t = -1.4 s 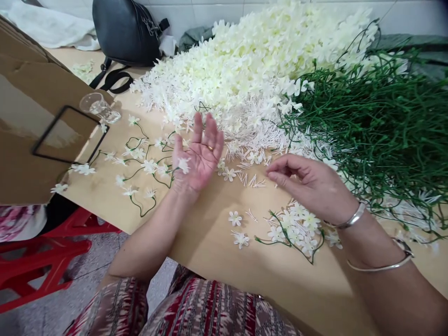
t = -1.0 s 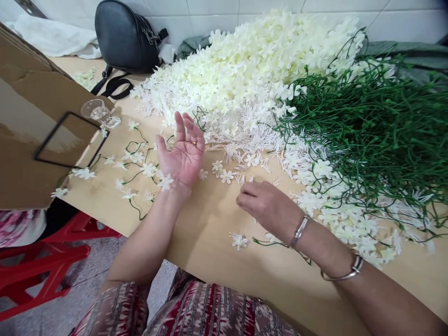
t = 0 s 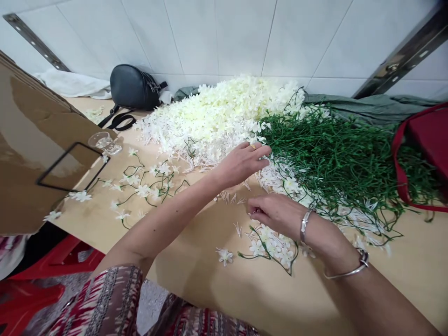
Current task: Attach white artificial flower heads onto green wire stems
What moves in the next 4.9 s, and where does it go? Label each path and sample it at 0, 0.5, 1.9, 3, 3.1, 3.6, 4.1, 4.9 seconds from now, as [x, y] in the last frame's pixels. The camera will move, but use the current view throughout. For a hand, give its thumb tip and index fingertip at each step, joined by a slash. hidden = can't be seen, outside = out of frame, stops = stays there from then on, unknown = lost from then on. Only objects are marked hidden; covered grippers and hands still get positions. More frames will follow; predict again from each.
green wire stem: [265, 157] [224, 176] hidden [225, 240] stops
white flower head: [214, 195] [214, 195] [214, 195] [240, 177] [238, 175] [239, 177] [242, 180] [250, 179]
white plastic stamen: [257, 200] [259, 192] [263, 172] [254, 177] [254, 176] [244, 180] [246, 179] [254, 179]
left hand: [256, 163]/[264, 171] [228, 157]/[237, 154] [249, 262]/[264, 255] [234, 177]/[234, 180] [233, 175]/[234, 177] [239, 178]/[240, 181] [243, 181]/[245, 180] [245, 183]/[248, 178]
right hand: [254, 211]/[255, 220] [261, 190]/[255, 195] [263, 175]/[261, 172] [252, 178]/[257, 175] [251, 178]/[257, 175] [246, 184]/[246, 187] [249, 182]/[246, 191] [250, 180]/[251, 182]

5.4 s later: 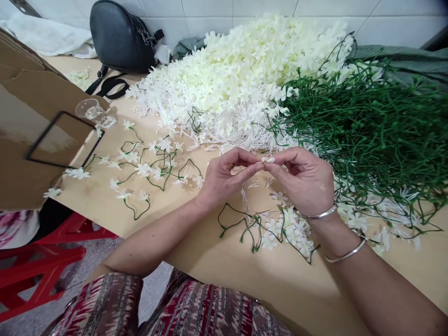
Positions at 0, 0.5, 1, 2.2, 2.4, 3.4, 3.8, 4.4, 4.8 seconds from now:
white flower head: [266, 161] [265, 159] [260, 160] [257, 159] [256, 159] [255, 158] [254, 158] [261, 160] [273, 155]
left hand: [266, 168]/[257, 165] [266, 163]/[259, 165] [262, 163]/[252, 164] [266, 167]/[257, 165] [266, 166]/[254, 166] [268, 167]/[252, 167] [266, 169]/[252, 167] [269, 166]/[253, 168] [240, 156]/[233, 153]
right hand: [259, 163]/[267, 165] [262, 161]/[267, 164] [257, 166]/[258, 158] [260, 166]/[254, 168] [257, 167]/[252, 170] [258, 168]/[252, 170] [257, 167]/[251, 168] [265, 163]/[264, 165] [276, 151]/[275, 156]

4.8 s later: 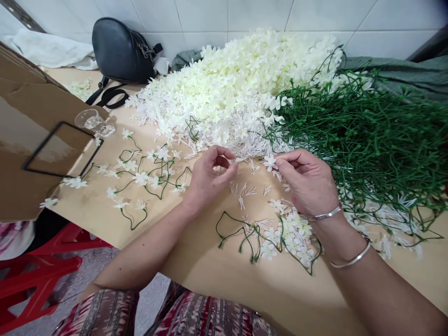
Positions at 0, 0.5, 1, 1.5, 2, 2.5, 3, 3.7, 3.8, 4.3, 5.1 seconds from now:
green wire stem: [232, 233] [232, 233] [232, 233] [232, 233] [233, 211] [234, 188] [252, 173] [248, 193] [248, 195] [244, 200] [249, 194]
white flower head: [270, 162] [253, 170] [254, 171] [264, 170] [288, 157] [288, 156] [276, 165] [269, 174] [269, 174] [267, 178] [267, 172]
left hand: [238, 164]/[231, 161] [258, 177]/[249, 175] [262, 180]/[250, 167] [265, 178]/[245, 170] [276, 217]/[286, 223] [259, 171]/[260, 167] [265, 177]/[260, 168] [267, 180]/[263, 178] [267, 179]/[262, 179] [268, 180]/[263, 183] [265, 176]/[262, 174]
right hand: [274, 159]/[273, 164] [256, 176]/[254, 166] [253, 176]/[253, 172] [258, 168]/[264, 173] [279, 155]/[289, 160] [283, 153]/[290, 154] [269, 170]/[274, 163] [261, 174]/[277, 172] [260, 179]/[279, 173] [258, 185]/[278, 176] [257, 176]/[279, 172]

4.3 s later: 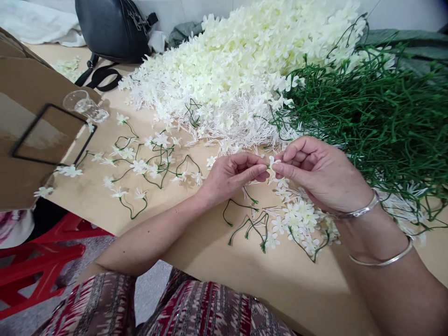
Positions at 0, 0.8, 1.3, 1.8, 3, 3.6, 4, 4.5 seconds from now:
green wire stem: [248, 189] [253, 183] [248, 184] [251, 184] [251, 209] stops
white flower head: [272, 165] [272, 159] [266, 160] [271, 162] [281, 218] stops
white plastic stamen: hidden hidden hidden hidden [292, 146] [277, 148] [282, 149] [281, 148]
left hand: [274, 167]/[267, 171] [270, 163]/[266, 162] [264, 162]/[259, 169] [272, 161]/[264, 167] [287, 173]/[284, 173] [275, 146]/[275, 142] [281, 147]/[279, 146] [278, 151]/[276, 139]
right hand: [263, 172]/[285, 162] [263, 162]/[285, 159] [255, 163]/[276, 162] [264, 160]/[280, 156] [299, 149]/[297, 151] [277, 151]/[278, 153] [276, 152]/[280, 150] [274, 153]/[271, 142]

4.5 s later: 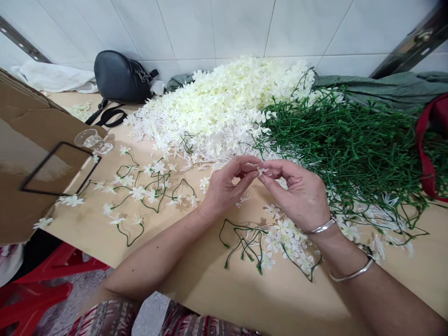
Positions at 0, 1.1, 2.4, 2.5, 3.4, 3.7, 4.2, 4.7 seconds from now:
green wire stem: [246, 229] [247, 227] [229, 186] [232, 191] [235, 188] [237, 192] stops
white flower head: [275, 237] [275, 237] [216, 180] [219, 189] [219, 193] [221, 197] [233, 207] [233, 206]
white flower head: [261, 172] [281, 160] [258, 193] [251, 197] [257, 187] [253, 188] stops
white plastic stamen: [265, 171] [288, 158] hidden hidden hidden hidden hidden hidden
left hand: [261, 174]/[260, 163] [246, 229]/[249, 227] [245, 182]/[238, 179] [250, 182]/[246, 188] [244, 181]/[246, 191] [246, 185]/[248, 192] [245, 193]/[247, 199] [243, 191]/[244, 200]
right hand: [260, 175]/[256, 166] [272, 158]/[283, 160] [251, 191]/[255, 193] [247, 193]/[249, 197] [250, 187]/[252, 187] [246, 187]/[249, 188] [243, 191]/[247, 191] [240, 186]/[247, 191]

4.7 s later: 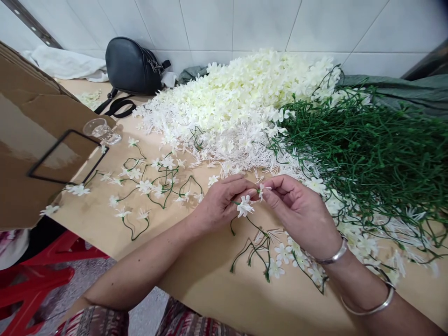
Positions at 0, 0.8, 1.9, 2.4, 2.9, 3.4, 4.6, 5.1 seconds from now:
green stem with white flowers attached: [190, 188] [190, 188] [190, 188] [190, 188] [190, 188] [200, 202] [173, 182] [173, 182]
green wire stem: [252, 196] [249, 195] [251, 202] [210, 193] [159, 182] stops
white flower head: [214, 180] [214, 180] [214, 180] hidden hidden hidden hidden [262, 176]
left hand: [258, 192]/[256, 201] [262, 195]/[251, 205] [263, 202]/[251, 212] [185, 149]/[212, 122] [228, 171]/[226, 169] [198, 184]/[197, 187] [260, 192]/[259, 185] [264, 175]/[255, 176]
right hand: [256, 187]/[260, 192] [253, 187]/[256, 193] [253, 197]/[264, 195] [275, 182]/[275, 184] [241, 211]/[232, 215] [242, 198]/[227, 193] [297, 188]/[288, 192] [292, 187]/[286, 189]

